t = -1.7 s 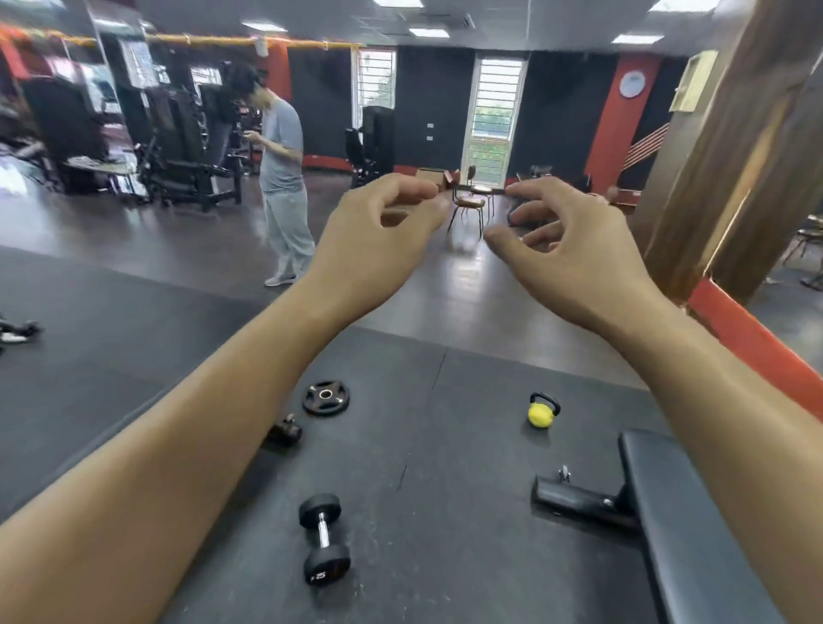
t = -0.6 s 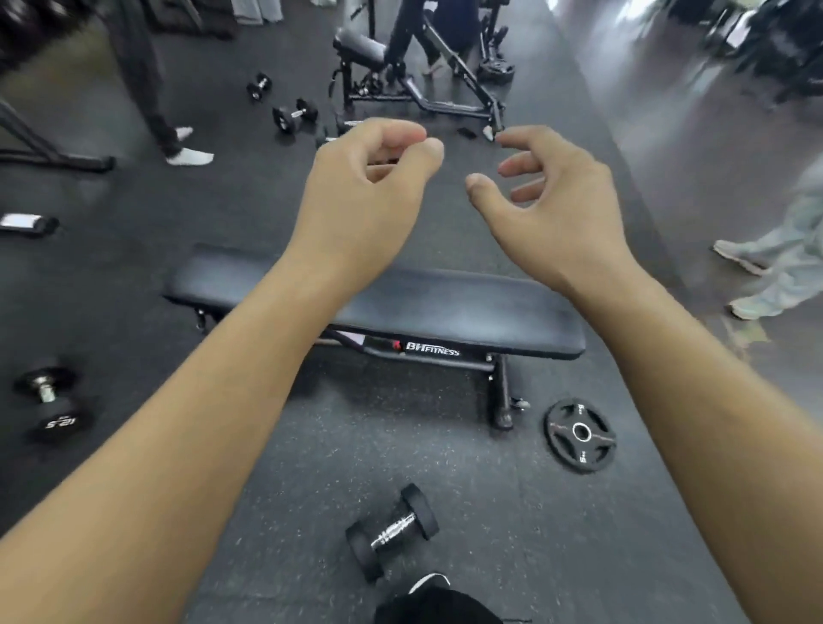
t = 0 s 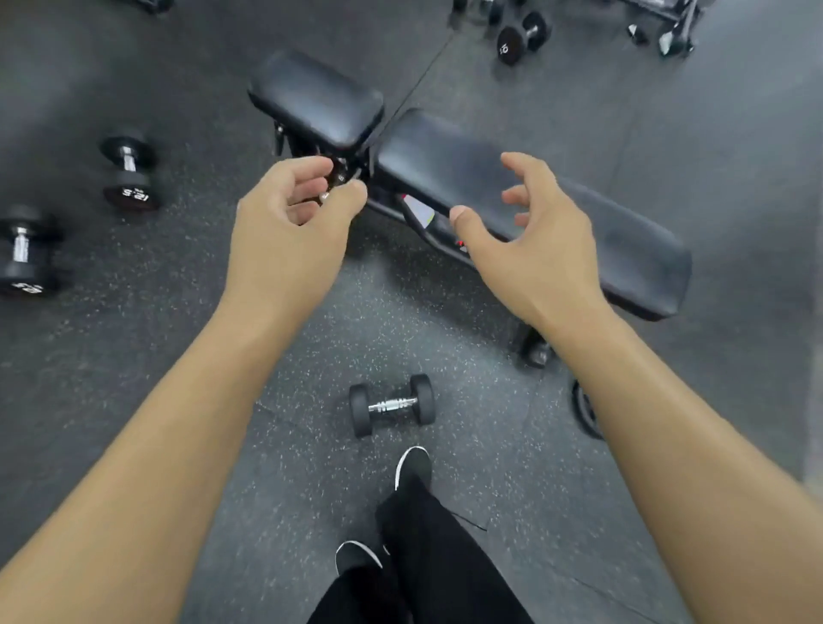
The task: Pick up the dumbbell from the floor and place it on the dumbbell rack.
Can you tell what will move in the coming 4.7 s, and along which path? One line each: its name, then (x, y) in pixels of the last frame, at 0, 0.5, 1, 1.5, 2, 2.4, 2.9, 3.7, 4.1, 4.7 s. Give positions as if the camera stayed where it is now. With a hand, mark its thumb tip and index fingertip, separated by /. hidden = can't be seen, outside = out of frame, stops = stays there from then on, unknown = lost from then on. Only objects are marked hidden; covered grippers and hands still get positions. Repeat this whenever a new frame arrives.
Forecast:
black dumbbell with chrome handle: (392, 405) (392, 405) (392, 407) (392, 406) (389, 371) outside hidden hidden hidden hidden
left hand: (352, 175)/(335, 153) (385, 373)/(350, 366) (371, 397)/(351, 394) (372, 401)/(360, 398) (368, 384)/(347, 380) (66, 13)/outside unknown
right hand: (460, 205)/(506, 153) (415, 377)/(444, 341) (407, 389)/(431, 371) (412, 395)/(424, 384) (411, 357)/(416, 328) outside unknown

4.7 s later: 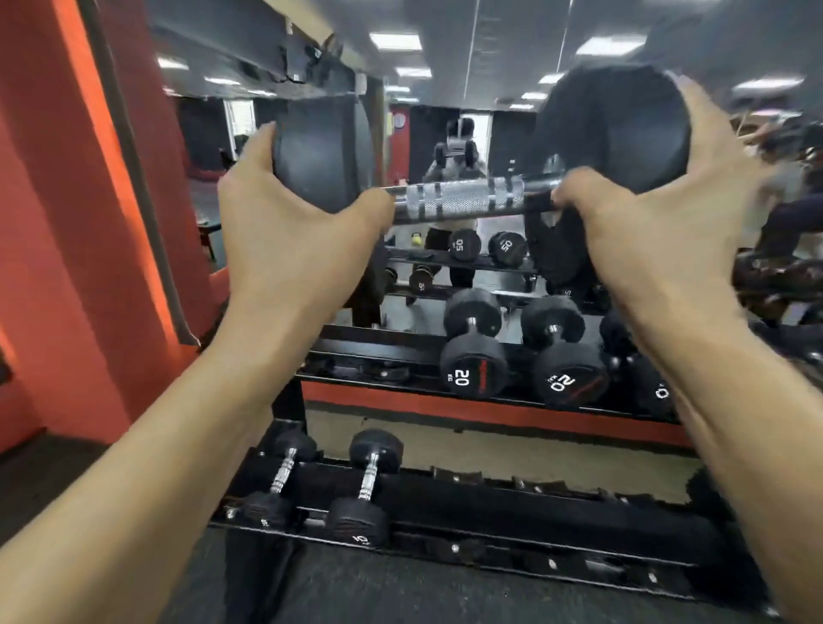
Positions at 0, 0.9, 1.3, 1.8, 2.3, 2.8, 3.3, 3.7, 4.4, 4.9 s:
black dumbbell with chrome handle: (465, 198) (508, 332) (520, 380) (501, 417) (472, 471) (466, 487) (467, 480) (467, 480) hidden hidden
left hand: (380, 202)/(347, 153) (475, 353)/(458, 342) (506, 423)/(475, 419) (497, 460)/(469, 456) (471, 506)/(450, 513) (471, 517)/(451, 537) (435, 483)/(413, 495) (424, 409)/(407, 407) (271, 409)/(179, 398) unknown

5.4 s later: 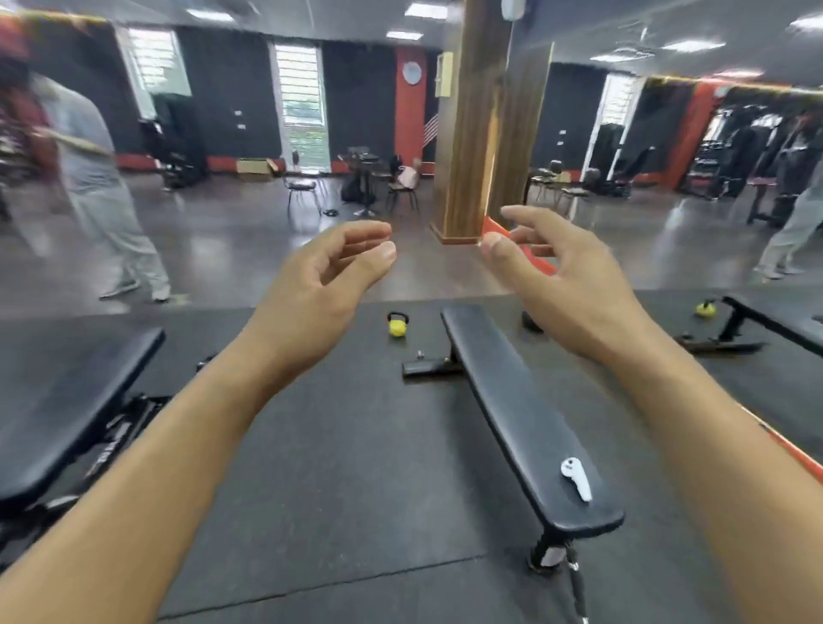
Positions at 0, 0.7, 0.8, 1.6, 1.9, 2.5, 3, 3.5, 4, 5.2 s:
left hand: (383, 246)/(396, 226) (166, 197)/(168, 190) (125, 211)/(125, 204) outside outside outside outside outside outside unknown
right hand: (491, 230)/(495, 207) (228, 191)/(230, 184) (185, 196)/(184, 190) outside outside outside outside outside outside unknown

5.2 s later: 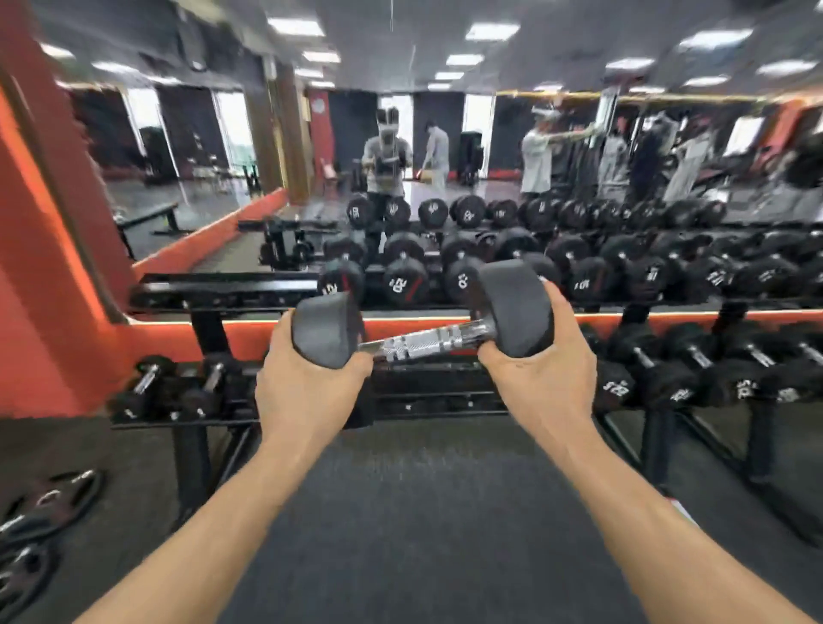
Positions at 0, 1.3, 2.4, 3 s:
black dumbbell with chrome handle: (423, 342) (458, 146) (433, 275) (416, 336)
left hand: (368, 355)/(310, 306) (431, 140)/(405, 127) (423, 283)/(406, 292) (412, 349)/(396, 363)
right hand: (487, 351)/(533, 280) (494, 134)/(516, 109) (434, 264)/(426, 254) (415, 322)/(401, 314)

